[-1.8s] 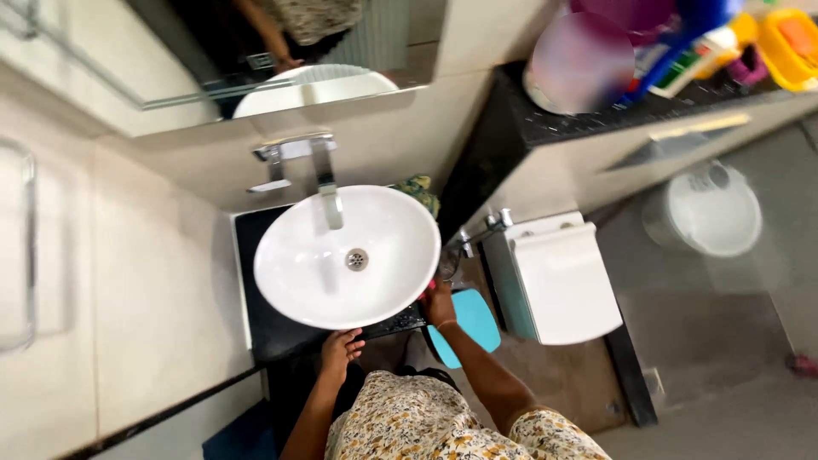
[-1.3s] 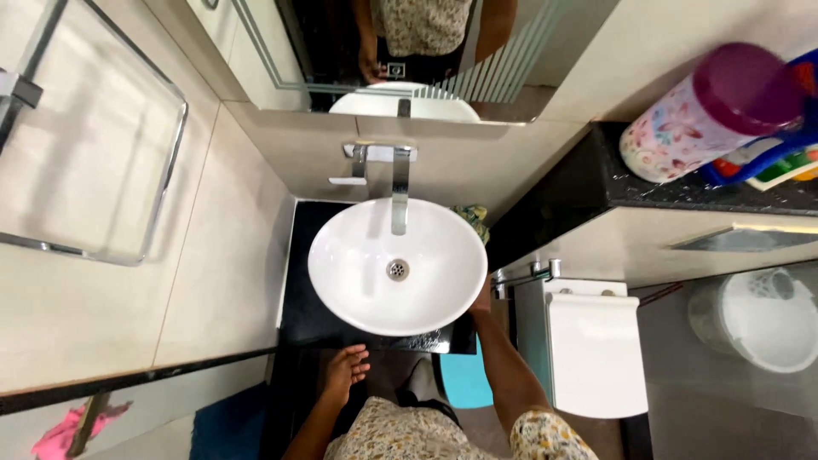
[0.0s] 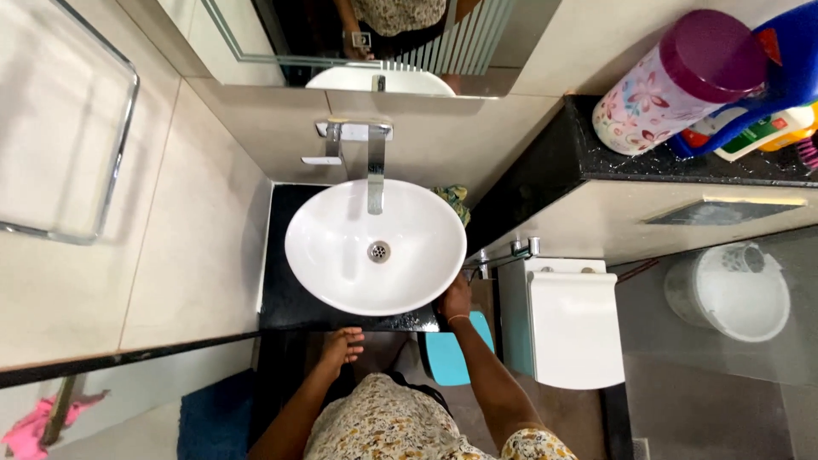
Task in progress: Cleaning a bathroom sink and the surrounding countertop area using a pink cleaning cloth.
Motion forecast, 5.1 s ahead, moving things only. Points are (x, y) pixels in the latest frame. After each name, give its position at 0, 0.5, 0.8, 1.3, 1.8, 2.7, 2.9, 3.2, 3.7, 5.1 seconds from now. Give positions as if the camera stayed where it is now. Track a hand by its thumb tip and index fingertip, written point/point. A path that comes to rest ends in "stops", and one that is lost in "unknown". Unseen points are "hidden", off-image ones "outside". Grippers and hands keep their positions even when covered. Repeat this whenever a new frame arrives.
pink cleaning cloth: (430, 306) (434, 294) (424, 304) (344, 295) (336, 290) (321, 283) (329, 282) (317, 262) (311, 199) (313, 278)
left hand: (354, 333)/(361, 330) (352, 321)/(359, 321) (346, 308)/(353, 306) (345, 313)/(343, 283) (355, 310)/(362, 293) (321, 293)/(315, 282) (333, 283)/(324, 269) (319, 264)/(308, 248) (319, 201)/(306, 188) (332, 266)/(325, 275)
right hand: (443, 284)/(442, 275) (422, 309)/(429, 294) (403, 316)/(419, 296) (342, 314)/(351, 283) (327, 300)/(325, 292) (353, 286)/(353, 281) (356, 282)/(355, 279) (358, 278)/(357, 277) (359, 282)/(357, 279) (355, 285)/(356, 280)

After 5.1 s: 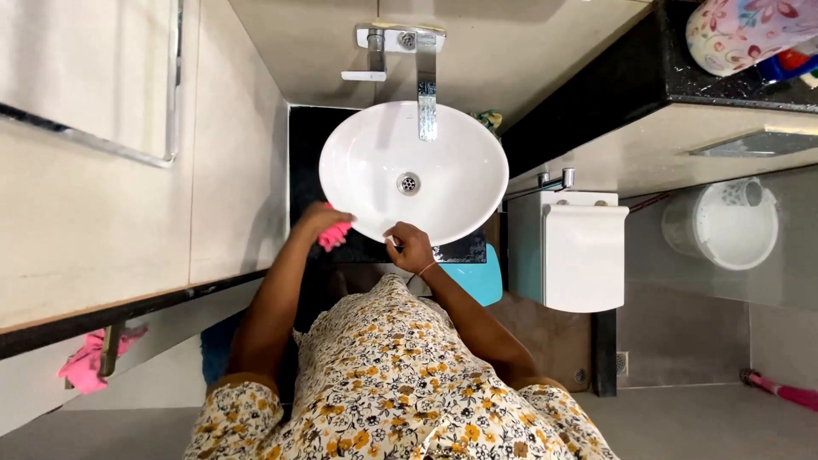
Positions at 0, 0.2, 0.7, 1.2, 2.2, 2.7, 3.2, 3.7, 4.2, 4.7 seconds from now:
pink cleaning cloth: (334, 231) (339, 226) (328, 189) (325, 210) (323, 208) (321, 212) (315, 211) (319, 209) (316, 207) (314, 205)
left hand: (354, 219)/(345, 228) (354, 211)/(346, 213) (338, 184)/(330, 179) (325, 189)/(330, 189) (327, 182)/(334, 195) (323, 183)/(330, 197) (322, 187)/(327, 200) (325, 182)/(332, 196) (319, 181)/(330, 187) (317, 180)/(327, 183)

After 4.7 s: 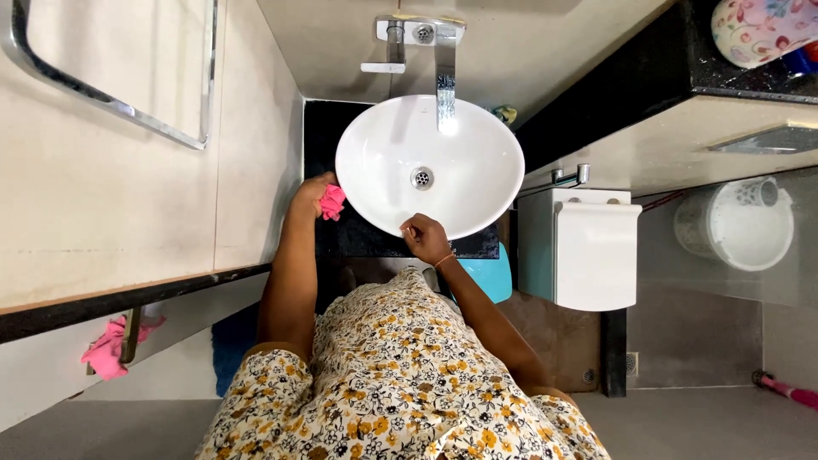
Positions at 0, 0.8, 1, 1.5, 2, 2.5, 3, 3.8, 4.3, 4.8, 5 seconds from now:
pink cleaning cloth: (331, 202) (338, 204) (338, 201) (336, 195) (322, 178) (332, 201) (332, 194) (331, 173) (327, 162) (344, 136) (350, 181)
left hand: (334, 177)/(345, 180) (339, 174)/(347, 178) (336, 171)/(343, 175) (331, 167)/(340, 168) (323, 152)/(329, 160) (334, 170)/(343, 174) (333, 166)/(336, 171) (324, 144)/(329, 153) (317, 131)/(323, 137) (334, 110)/(345, 108) (349, 161)/(354, 157)

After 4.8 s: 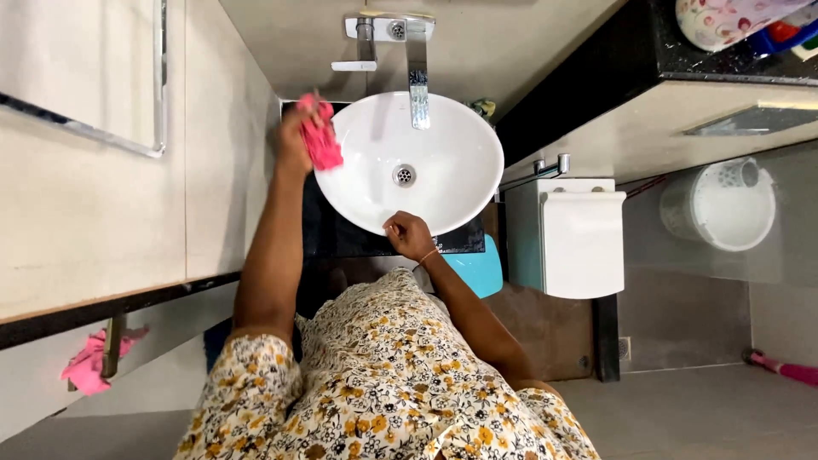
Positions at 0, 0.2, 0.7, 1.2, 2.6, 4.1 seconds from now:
pink cleaning cloth: (320, 133) (328, 179) (351, 202) (356, 203) (361, 199) (361, 208)
small thin white stick: hidden (330, 153) (372, 182) (377, 190) (385, 195) (395, 217)
left hand: (307, 107)/(318, 104) (325, 159)/(331, 154) (369, 192)/(367, 189) (368, 185)/(373, 191) (373, 197)/(372, 194) (373, 218)/(378, 215)
right hand: (388, 226)/(387, 225) (388, 222)/(386, 220) (375, 187)/(375, 178) (389, 187)/(389, 170) (401, 193)/(397, 185) (407, 222)/(400, 224)

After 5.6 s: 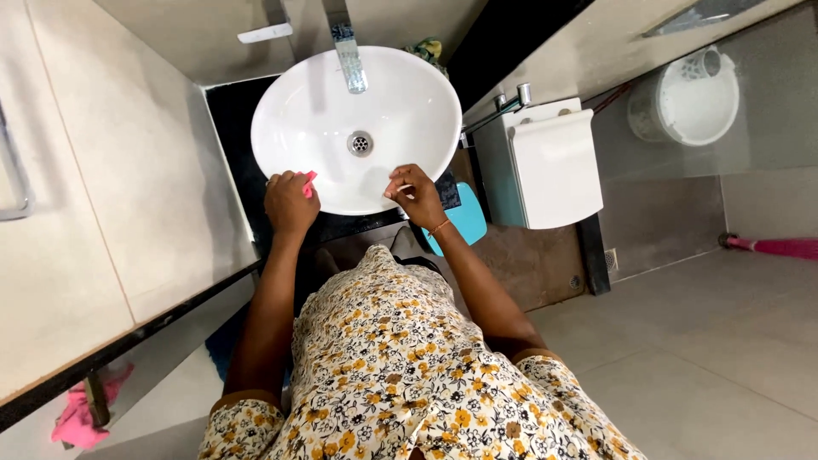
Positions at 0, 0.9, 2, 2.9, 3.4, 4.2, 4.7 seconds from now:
pink cleaning cloth: (308, 184) (309, 186) (350, 185) (373, 199) (417, 144) (416, 143) (352, 185)
left hand: (309, 185)/(307, 179) (308, 189)/(306, 183) (342, 208)/(341, 194) (303, 182)/(274, 144) (295, 181)/(261, 135) (297, 181)/(265, 139) (301, 183)/(268, 145)
right hand: (388, 192)/(389, 190) (516, 31)/(539, 1) (353, 185)/(351, 161) (352, 212)/(346, 202) (427, 163)/(426, 150) (425, 141)/(427, 133) (364, 191)/(363, 176)

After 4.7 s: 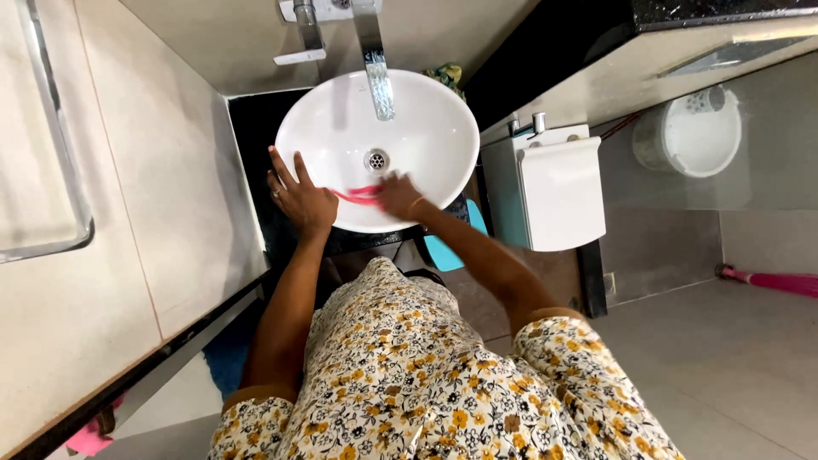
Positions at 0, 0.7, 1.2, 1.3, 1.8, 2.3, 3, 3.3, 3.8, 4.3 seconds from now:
pink cleaning cloth: (367, 194) (352, 217) (450, 169) (424, 206) (452, 141) (429, 182) (418, 184) (362, 210) (384, 207) (403, 204)
left hand: (322, 189)/(293, 151) (311, 186)/(291, 151) (314, 188)/(292, 153) (315, 187)/(294, 153) (316, 188)/(294, 152) (319, 189)/(296, 154) (317, 187)/(286, 152) (315, 189)/(285, 154) (315, 187)/(286, 151) (305, 195)/(283, 157)
right hand: (378, 201)/(377, 186) (343, 216)/(335, 211) (432, 183)/(440, 181) (395, 216)/(395, 210) (455, 155)/(448, 148) (418, 202)/(420, 191) (405, 203)/(420, 200) (362, 224)/(359, 207) (380, 217)/(395, 212) (409, 203)/(408, 205)

